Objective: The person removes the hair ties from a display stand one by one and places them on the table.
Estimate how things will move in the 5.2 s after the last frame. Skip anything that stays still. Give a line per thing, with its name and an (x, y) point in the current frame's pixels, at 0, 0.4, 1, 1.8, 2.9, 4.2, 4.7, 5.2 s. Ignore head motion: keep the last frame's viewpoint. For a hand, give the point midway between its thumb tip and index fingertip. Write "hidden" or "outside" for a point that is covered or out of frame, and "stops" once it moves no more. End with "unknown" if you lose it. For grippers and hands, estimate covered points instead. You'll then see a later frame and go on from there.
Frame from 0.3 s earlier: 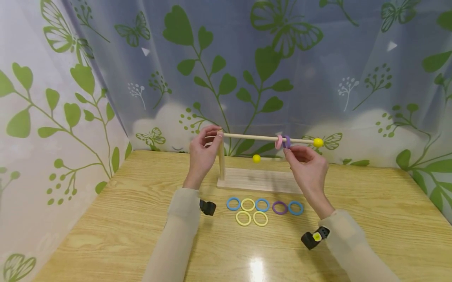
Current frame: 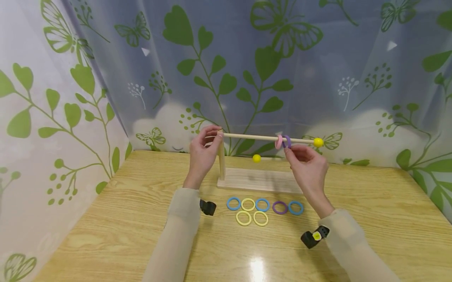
purple hair tie: (287, 142) (288, 142) (292, 142) (299, 142) (309, 142) (319, 142) (322, 143) (325, 144)
right hand: (284, 148) (286, 148) (289, 147) (296, 147) (305, 147) (313, 148) (318, 148) (321, 149)

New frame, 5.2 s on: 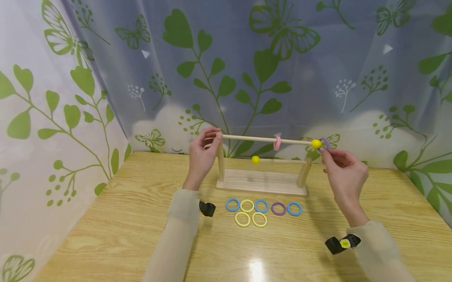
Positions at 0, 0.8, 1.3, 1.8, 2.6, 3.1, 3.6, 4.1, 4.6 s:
purple hair tie: (323, 145) (324, 156) (318, 165) (309, 174) (299, 187) (292, 196) (285, 206) (281, 214) (278, 220)
right hand: (319, 150) (322, 160) (319, 165) (311, 173) (301, 185) (294, 191) (287, 201) (284, 207) (280, 212)

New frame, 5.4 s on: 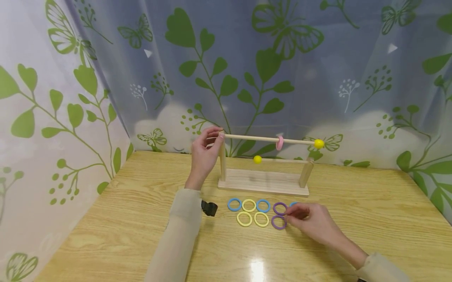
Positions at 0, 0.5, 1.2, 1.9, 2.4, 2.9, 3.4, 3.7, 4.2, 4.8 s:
right hand: (282, 212) (286, 201) (291, 185) (291, 172) (288, 165) (286, 160) (283, 154) (282, 151) (278, 148) (276, 146)

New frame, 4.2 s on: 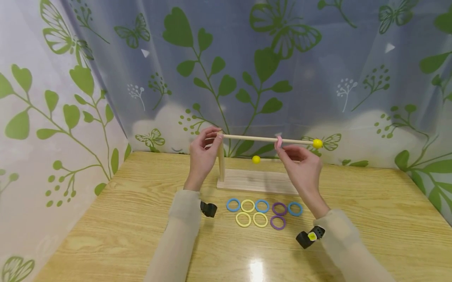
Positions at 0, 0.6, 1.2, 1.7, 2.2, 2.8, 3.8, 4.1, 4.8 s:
pink hair tie: (278, 143) (278, 143) (278, 142) (281, 142) (286, 142) (297, 142) (308, 143) (315, 144) (325, 146)
right hand: (277, 148) (274, 146) (276, 145) (280, 146) (286, 145) (295, 146) (307, 147) (312, 147) (321, 149)

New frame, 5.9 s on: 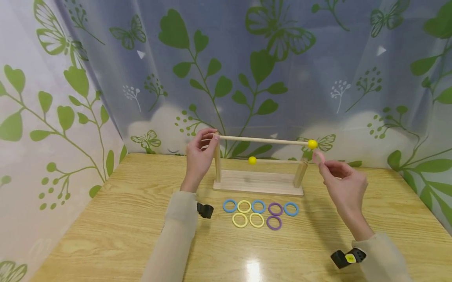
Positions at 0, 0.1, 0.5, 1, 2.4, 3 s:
pink hair tie: (319, 158) (318, 162) (314, 170) (308, 181) (297, 209) (292, 222)
right hand: (316, 163) (315, 165) (313, 173) (310, 181) (300, 203) (293, 215)

